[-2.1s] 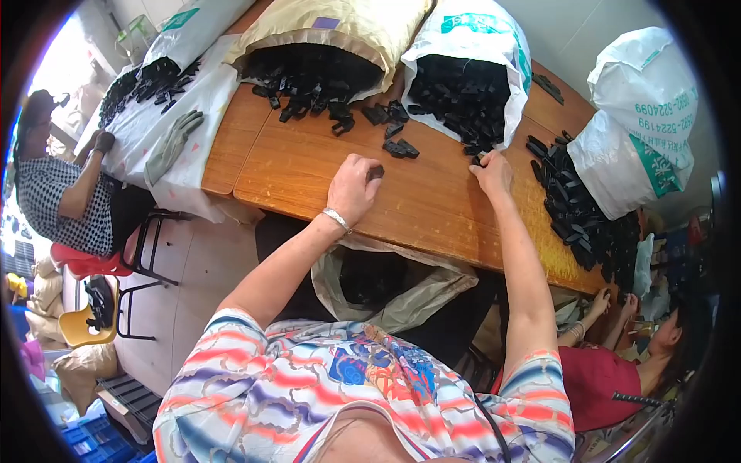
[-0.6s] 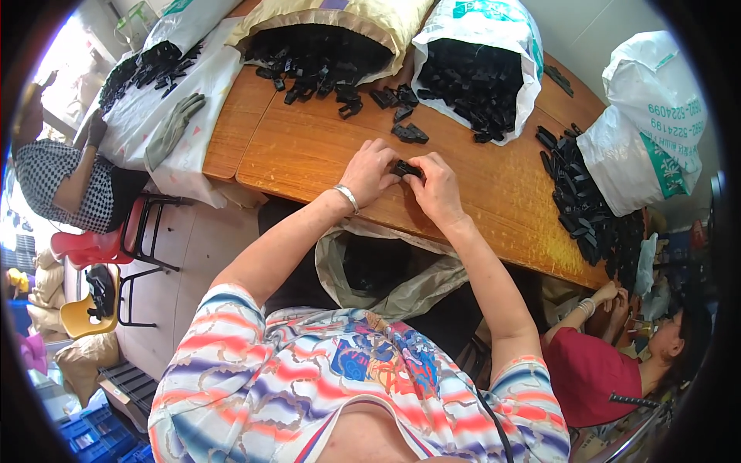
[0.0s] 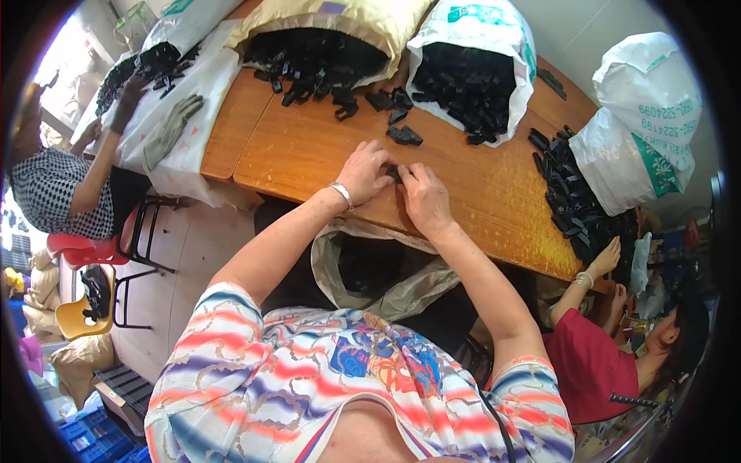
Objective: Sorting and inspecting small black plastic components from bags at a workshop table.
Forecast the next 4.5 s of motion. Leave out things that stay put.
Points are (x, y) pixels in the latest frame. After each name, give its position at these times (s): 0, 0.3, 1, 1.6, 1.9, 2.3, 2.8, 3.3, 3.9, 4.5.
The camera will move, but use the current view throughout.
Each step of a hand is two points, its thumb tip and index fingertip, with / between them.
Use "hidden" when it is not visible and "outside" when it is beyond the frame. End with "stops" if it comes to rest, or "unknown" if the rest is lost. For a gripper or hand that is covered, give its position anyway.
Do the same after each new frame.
black plastic buckle frame: (393, 172) (377, 257) hidden hidden hidden hidden hidden hidden hidden hidden
black plastic buckle frame: (397, 135) (400, 136) (401, 171) (396, 170) (397, 167) hidden hidden hidden hidden hidden
black plastic buckle insert: hidden hidden (467, 145) (407, 173) hidden hidden hidden hidden hidden hidden
black plastic buckle frame: (411, 135) (411, 135) (411, 135) (411, 135) (411, 135) (413, 135) (413, 175) (403, 180) (399, 175) (398, 176)
black plastic buckle insert: hidden hidden hidden hidden hidden hidden (471, 127) (437, 155) (413, 174) hidden
left hand: (386, 177)/(391, 163) (387, 143)/(400, 132) (397, 176)/(399, 158) (392, 176)/(391, 162) (392, 172)/(395, 160) (412, 135)/(408, 125) (402, 181)/(406, 171) (388, 184)/(393, 166) stops
right hand: (405, 184)/(401, 168) (384, 269)/(383, 252) (466, 148)/(469, 137) (407, 177)/(407, 167) (406, 177)/(404, 161) (385, 262)/(385, 247) (468, 131)/(475, 117) (454, 155)/(451, 140) (412, 180)/(414, 170) (405, 187)/(406, 165)

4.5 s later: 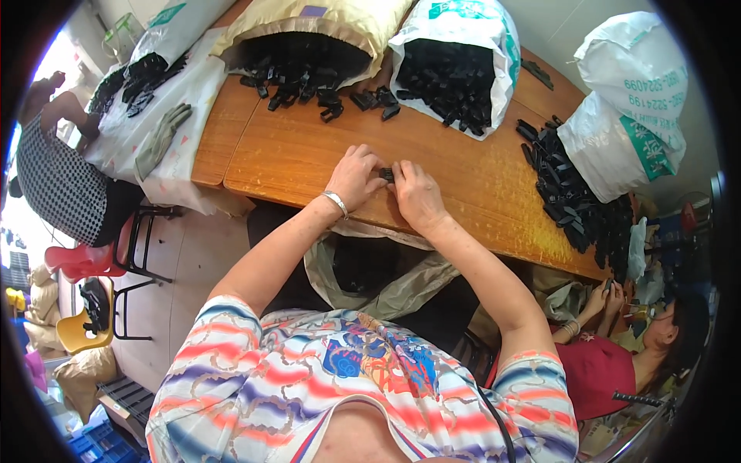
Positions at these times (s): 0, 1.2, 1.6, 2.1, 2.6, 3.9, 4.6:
black plastic buckle frame: (390, 112) (402, 157) (405, 158) (402, 155) (403, 181) hidden hidden
black plastic buckle insert: hidden (446, 127) (434, 138) (415, 157) hidden hidden hidden
black plastic buckle insert: hidden hidden hidden hidden hidden (445, 149) (425, 155)
left hand: (380, 180)/(380, 168) (398, 171)/(387, 175) (395, 160)/(399, 145) (396, 162)/(398, 149) (386, 154)/(396, 149) (389, 157)/(394, 142) (391, 162)/(391, 149)
right hand: (395, 185)/(395, 163) (447, 133)/(452, 127) (433, 145)/(435, 133) (412, 160)/(413, 151) (408, 189)/(410, 178) (445, 146)/(442, 140) (427, 162)/(429, 152)

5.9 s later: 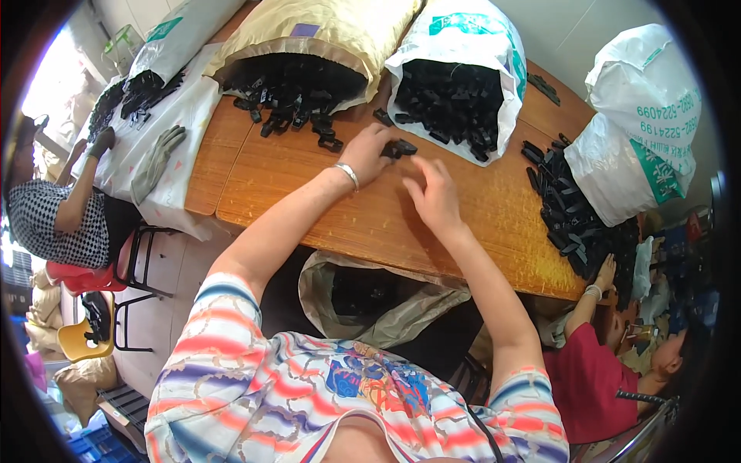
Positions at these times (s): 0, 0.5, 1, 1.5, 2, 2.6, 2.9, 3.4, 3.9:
black plastic buckle frame: (388, 149) (378, 157) (392, 178) (409, 196) (405, 195) (400, 193) (398, 192) (388, 260) hidden
black plastic buckle frame: (396, 153) (421, 166) (417, 162) (417, 162) (417, 162) (417, 162) (417, 162) (417, 162) (405, 187)
black plastic buckle insert: hidden hidden hidden (443, 145) (442, 173) (411, 194) (407, 196) hidden hidden
left hand: (389, 157)/(396, 136) (377, 163)/(384, 145) (384, 182)/(400, 174) (401, 186)/(407, 187) (392, 196)/(404, 182) (394, 200)/(397, 185) (394, 200)/(399, 184) (399, 165)/(401, 155) (392, 192)/(393, 179)
right hand: (408, 179)/(413, 161) (429, 166)/(427, 165) (439, 141)/(438, 136) (441, 147)/(450, 140) (450, 173)/(442, 161) (411, 200)/(412, 188) (409, 205)/(409, 190) (389, 272)/(392, 255) (472, 164)/(473, 158)

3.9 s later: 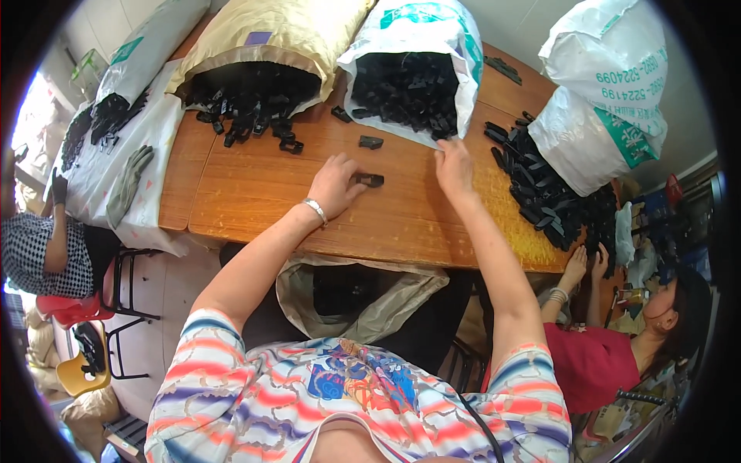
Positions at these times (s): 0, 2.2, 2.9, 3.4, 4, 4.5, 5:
black plastic buckle frame: (370, 142) (374, 140) (369, 175) (371, 173) (365, 171) stops
black plastic buckle insert: hidden hidden hidden (391, 167) (387, 164) (375, 169) (373, 171)
left hand: (360, 186)/(359, 174) (362, 145)/(364, 133) (352, 176)/(360, 165) (437, 34)/(434, 21) (354, 178)/(356, 162) stops
right hand: (437, 150)/(438, 144) (359, 297)/(353, 280) (401, 122)/(400, 114) (391, 152)/(396, 158) (388, 176)/(389, 161) (374, 174)/(372, 161) (371, 178)/(368, 166)

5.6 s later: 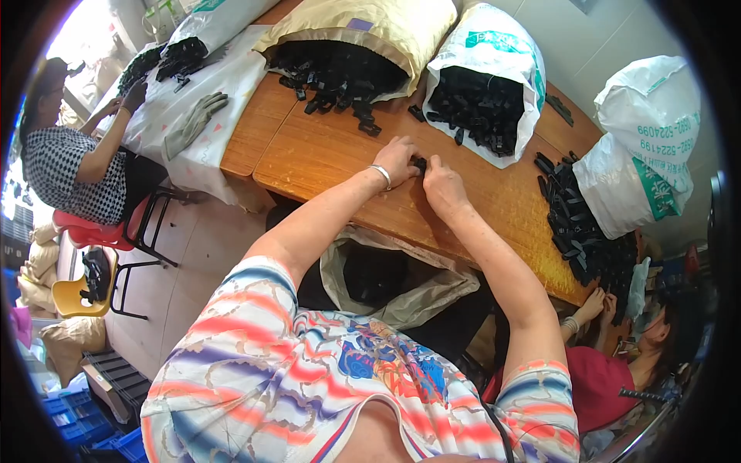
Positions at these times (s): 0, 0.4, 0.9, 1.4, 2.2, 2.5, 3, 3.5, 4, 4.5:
black plastic buckle frame: (419, 166) (419, 162) (426, 171) (411, 240) hidden hidden hidden hidden hidden hidden
black plastic buckle frame: (369, 127) (369, 127) (369, 127) (378, 132) (413, 175) (412, 173) (414, 174) (406, 170) hidden hidden
black plastic buckle insert: hidden hidden hidden hidden (455, 143) (448, 164) (446, 163) hidden hidden hidden
black plastic buckle frame: (417, 113) (417, 113) (417, 113) (417, 113) (417, 113) (417, 113) (417, 113) (417, 113) (420, 113) (422, 128)
left hand: (416, 170)/(420, 157) (417, 165)/(421, 156) (428, 161)/(419, 159) (382, 142)/(383, 131) (403, 185)/(410, 166) (403, 181)/(408, 165) (403, 181)/(404, 167) (403, 179)/(403, 166) (402, 126)/(414, 114) (415, 136)/(415, 124)
right hand: (431, 178)/(433, 172) (431, 180)/(433, 173) (435, 180)/(435, 166) (415, 248)/(414, 233) (458, 145)/(457, 138) (448, 150)/(451, 159) (445, 168)/(443, 160) (417, 182)/(413, 172) (402, 271)/(399, 256) (431, 116)/(436, 114)

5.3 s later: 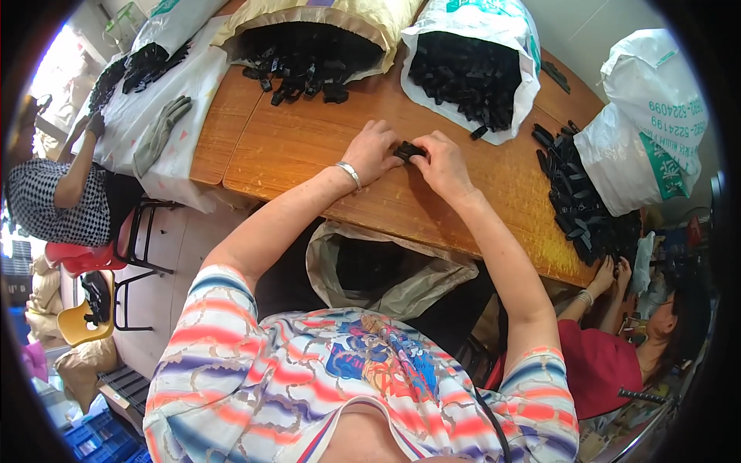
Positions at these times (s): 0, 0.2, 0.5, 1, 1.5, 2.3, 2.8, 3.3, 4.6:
black plastic buckle insert: (478, 132) (478, 132) (478, 132) (478, 132) (478, 132) (478, 134) (414, 147) hidden hidden
black plastic buckle frame: hidden hidden hidden hidden hidden (383, 130) (393, 150) (390, 149) hidden
black plastic buckle frame: hidden hidden hidden hidden hidden (389, 122) (386, 119) (386, 119) (387, 167)
left hand: (396, 159)/(397, 141) (398, 161)/(399, 147) (398, 160)/(399, 146) (396, 156)/(400, 145) (337, 102)/(340, 80) (377, 133)/(375, 121) (389, 157)/(389, 141) (388, 159)/(388, 143) (383, 175)/(386, 157)
right hand: (414, 158)/(415, 147) (411, 161)/(412, 152) (412, 161)/(415, 155) (409, 162)/(407, 149) (385, 272)/(381, 253) (480, 139)/(481, 129) (417, 154)/(420, 144) (400, 158)/(399, 149) (493, 110)/(498, 89)

